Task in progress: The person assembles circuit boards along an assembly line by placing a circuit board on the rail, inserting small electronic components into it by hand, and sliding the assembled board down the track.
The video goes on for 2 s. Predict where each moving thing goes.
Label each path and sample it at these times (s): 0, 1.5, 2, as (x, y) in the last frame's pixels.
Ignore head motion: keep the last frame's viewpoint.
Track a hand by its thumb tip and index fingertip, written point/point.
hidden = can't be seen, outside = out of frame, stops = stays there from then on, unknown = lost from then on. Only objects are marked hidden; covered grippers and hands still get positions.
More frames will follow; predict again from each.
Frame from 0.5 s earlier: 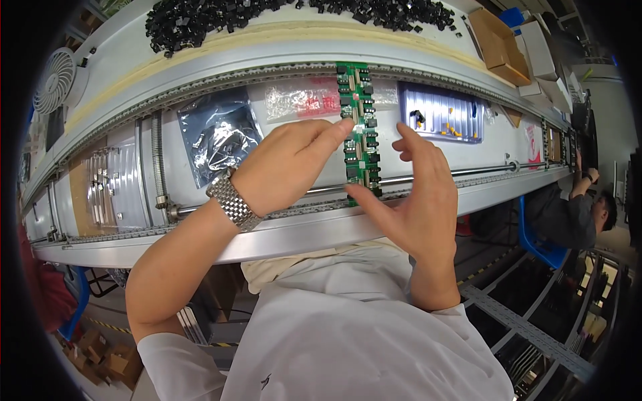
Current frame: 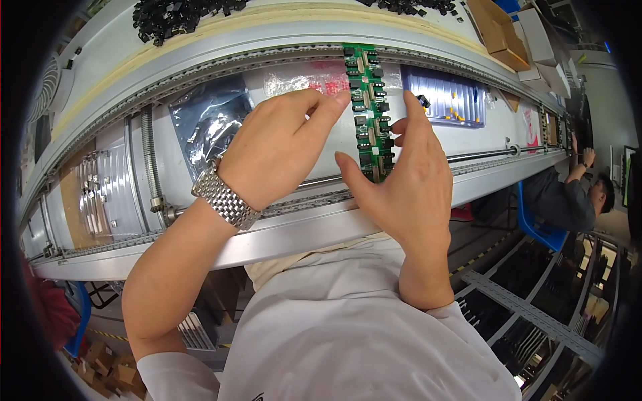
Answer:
long green circuit board: (369, 115) (357, 119) (358, 121)
left hand: (338, 104)/(319, 122) (331, 167)/(336, 164) (335, 167)/(338, 165)
right hand: (350, 161)/(412, 102) (400, 168)/(389, 166) (392, 160)/(383, 161)

